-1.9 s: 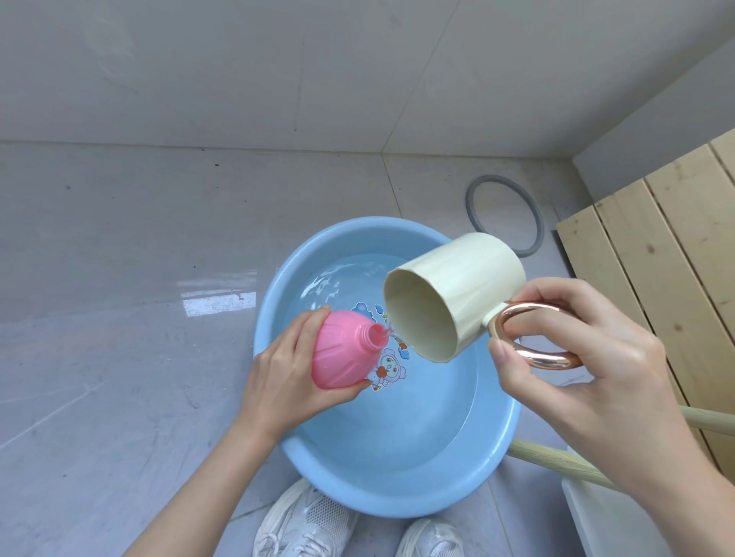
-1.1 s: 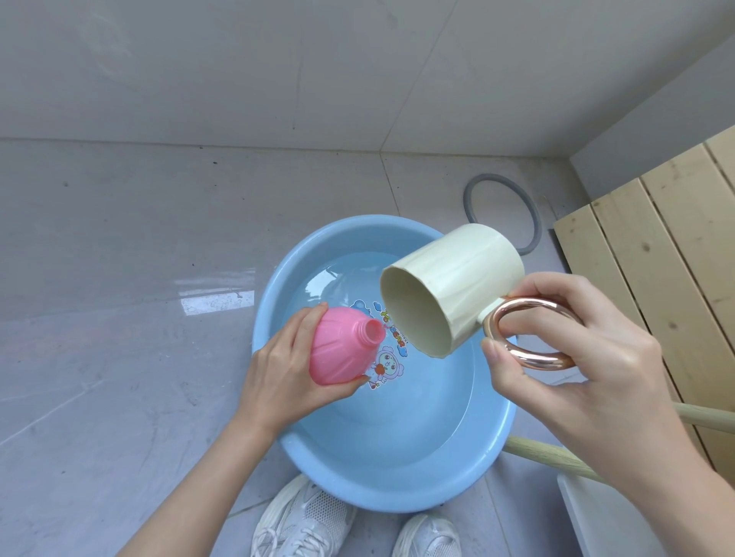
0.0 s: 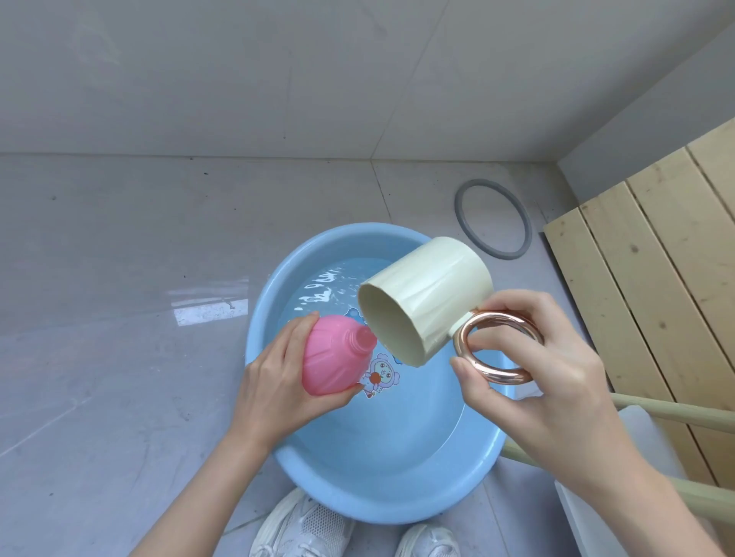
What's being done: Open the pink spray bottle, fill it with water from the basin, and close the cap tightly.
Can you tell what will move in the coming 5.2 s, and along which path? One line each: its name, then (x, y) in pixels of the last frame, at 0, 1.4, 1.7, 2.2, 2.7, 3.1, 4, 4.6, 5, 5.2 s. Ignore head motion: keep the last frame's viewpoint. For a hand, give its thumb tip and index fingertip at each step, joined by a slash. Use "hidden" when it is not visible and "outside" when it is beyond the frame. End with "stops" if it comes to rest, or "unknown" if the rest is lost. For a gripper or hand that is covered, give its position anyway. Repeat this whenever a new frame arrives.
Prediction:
pink spray bottle body: (335, 355) (336, 353) (335, 348) (359, 341) (551, 391) hidden hidden hidden hidden hidden
cream mug with rose-gold ring handle: (425, 300) (406, 317) (416, 319) (424, 323) stops
left hand: (357, 386)/(314, 314) (361, 382)/(317, 310) (363, 381)/(319, 309) (393, 383)/(348, 302) (616, 478)/(541, 304) unknown
right hand: (463, 350)/(470, 349) (397, 362)/(408, 363) (416, 355)/(422, 353) (446, 381)/(451, 343) (677, 421)/(678, 340) outside outside unknown

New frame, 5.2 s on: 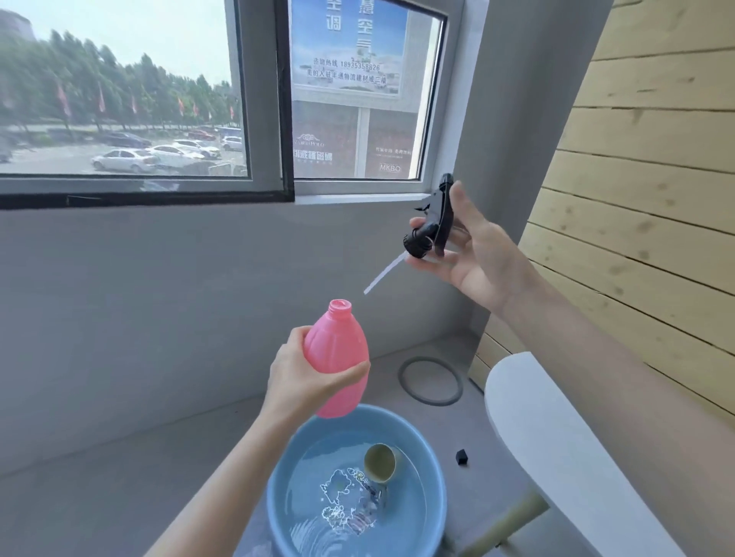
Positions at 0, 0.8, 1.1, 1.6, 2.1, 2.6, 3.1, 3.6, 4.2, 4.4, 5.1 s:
pink spray bottle body: (338, 358) (324, 373) (331, 370) (342, 350) (349, 344) (348, 345) (348, 342) (352, 346) (356, 350) (355, 347) (351, 343)
black trigger spray head with tube: (435, 221) (382, 224) (359, 252) (347, 260) (343, 265) (338, 269) (340, 266) (352, 271) (358, 276) (352, 273) (338, 265)
left hand: (368, 368)/(327, 330) (357, 382)/(313, 348) (360, 380)/(318, 344) (372, 357)/(331, 328) (377, 346)/(337, 320) (375, 347)/(335, 318) (375, 346)/(335, 317) (381, 351)/(337, 320) (385, 355)/(342, 323) (384, 351)/(343, 321) (380, 346)/(342, 317)
right hand: (438, 198)/(421, 217) (398, 226)/(391, 236) (368, 261)/(362, 260) (360, 285)/(353, 274) (358, 290)/(350, 281) (344, 297)/(351, 287) (346, 293)/(354, 286) (344, 298)/(364, 273) (336, 292)/(369, 245) (341, 258)/(372, 223) (352, 303)/(347, 278)

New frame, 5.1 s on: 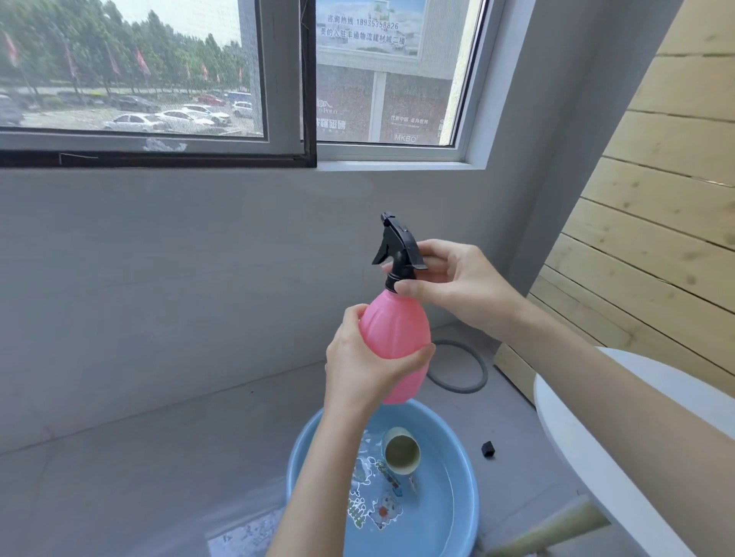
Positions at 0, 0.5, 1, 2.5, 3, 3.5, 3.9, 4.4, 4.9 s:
pink spray bottle body: (396, 342) (385, 338) (374, 337) (385, 338) (396, 345) (380, 328) (395, 336) (398, 330) (513, 358)
black trigger spray head with tube: (400, 248) (402, 249) (395, 251) (392, 249) (415, 251) (407, 258) (421, 245) (427, 250) (544, 244)
left hand: (435, 348)/(383, 309) (426, 340)/(370, 304) (415, 334)/(359, 306) (425, 339)/(370, 304) (431, 354)/(386, 308) (420, 335)/(355, 297) (436, 369)/(383, 301) (438, 353)/(370, 296) (579, 398)/(487, 303)
right hand: (400, 293)/(393, 261) (365, 288)/(418, 254) (441, 263)/(459, 268) (372, 283)/(418, 206) (405, 268)/(390, 240) (383, 268)/(381, 255) (404, 256)/(396, 248) (406, 257)/(403, 247) (558, 239)/(547, 265)

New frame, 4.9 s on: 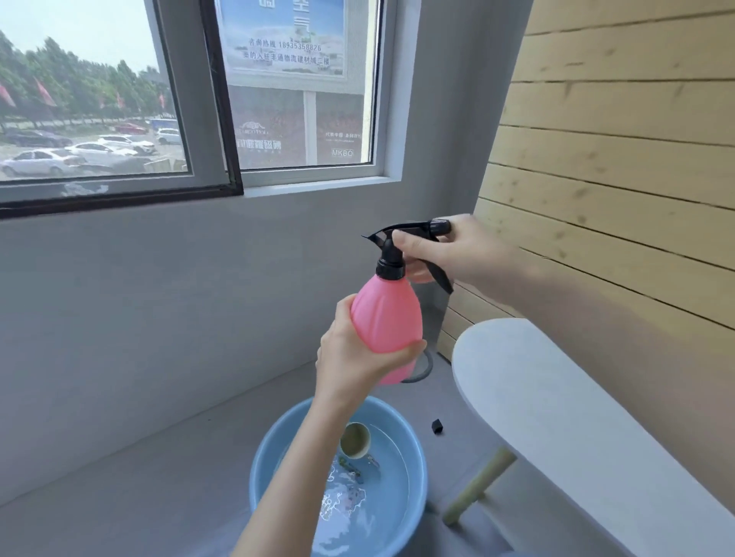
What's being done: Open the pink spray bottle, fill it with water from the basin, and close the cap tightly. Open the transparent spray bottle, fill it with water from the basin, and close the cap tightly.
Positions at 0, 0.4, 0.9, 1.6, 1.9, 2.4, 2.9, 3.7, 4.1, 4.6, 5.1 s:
pink spray bottle body: (387, 325) (568, 349) outside outside outside outside outside stops
black trigger spray head with tube: (405, 241) (604, 248) outside outside outside outside stops
left hand: (435, 345)/(378, 291) (648, 396)/(577, 315) outside outside outside outside outside outside outside outside outside
right hand: (405, 237)/(406, 256) (690, 215)/(653, 261) outside outside outside outside outside outside outside unknown

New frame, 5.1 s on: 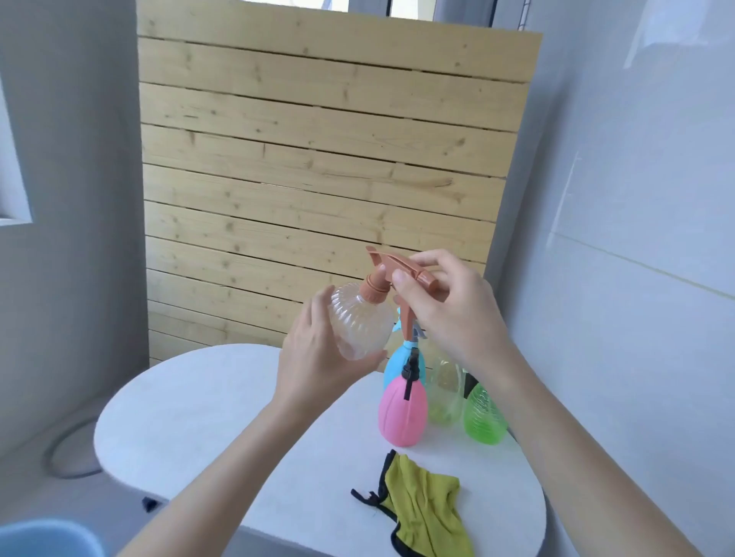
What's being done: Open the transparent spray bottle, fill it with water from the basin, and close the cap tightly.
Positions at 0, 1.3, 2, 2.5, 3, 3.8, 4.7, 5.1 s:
transparent ribbed spray bottle body: (361, 323) (71, 385) outside outside outside outside outside outside
salmon trigger spray head with tube: (396, 276) (86, 336) outside outside outside outside outside (31, 268)
left hand: (389, 354)/(335, 284) (78, 423)/(26, 344) outside outside outside outside outside outside
right hand: (397, 271)/(400, 270) (124, 333)/(119, 333) outside outside (2, 329)/outside outside outside (52, 271)/(52, 270)

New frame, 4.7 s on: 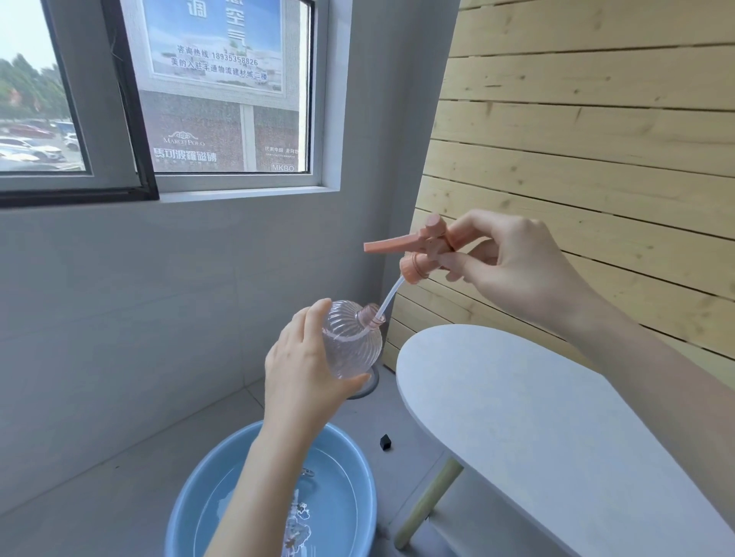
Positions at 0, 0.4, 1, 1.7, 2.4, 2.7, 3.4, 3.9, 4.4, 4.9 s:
transparent ribbed spray bottle body: (350, 339) (338, 345) (339, 349) (370, 376) (371, 371) (354, 360) (247, 330) (281, 317) (295, 406) (302, 483)
salmon trigger spray head with tube: (426, 246) (467, 221) (487, 276) (463, 388) (452, 399) (451, 402) (451, 402) (451, 402) (451, 402) hidden
left hand: (367, 374)/(329, 299) (358, 377)/(316, 313) (369, 361)/(319, 312) (403, 391)/(356, 340) (401, 385)/(355, 335) (387, 372)/(337, 323) (223, 304)/(243, 288) (221, 326)/(212, 315) (195, 482)/(181, 465) (208, 554)/(180, 516)
right hand: (445, 257)/(441, 250) (478, 226)/(478, 225) (478, 298)/(492, 269) (461, 394)/(479, 393) (453, 392)/(475, 406) (461, 335)/(459, 343) (241, 332)/(269, 280) (257, 343)/(292, 281) (280, 420)/(303, 380) (287, 487)/(312, 454)

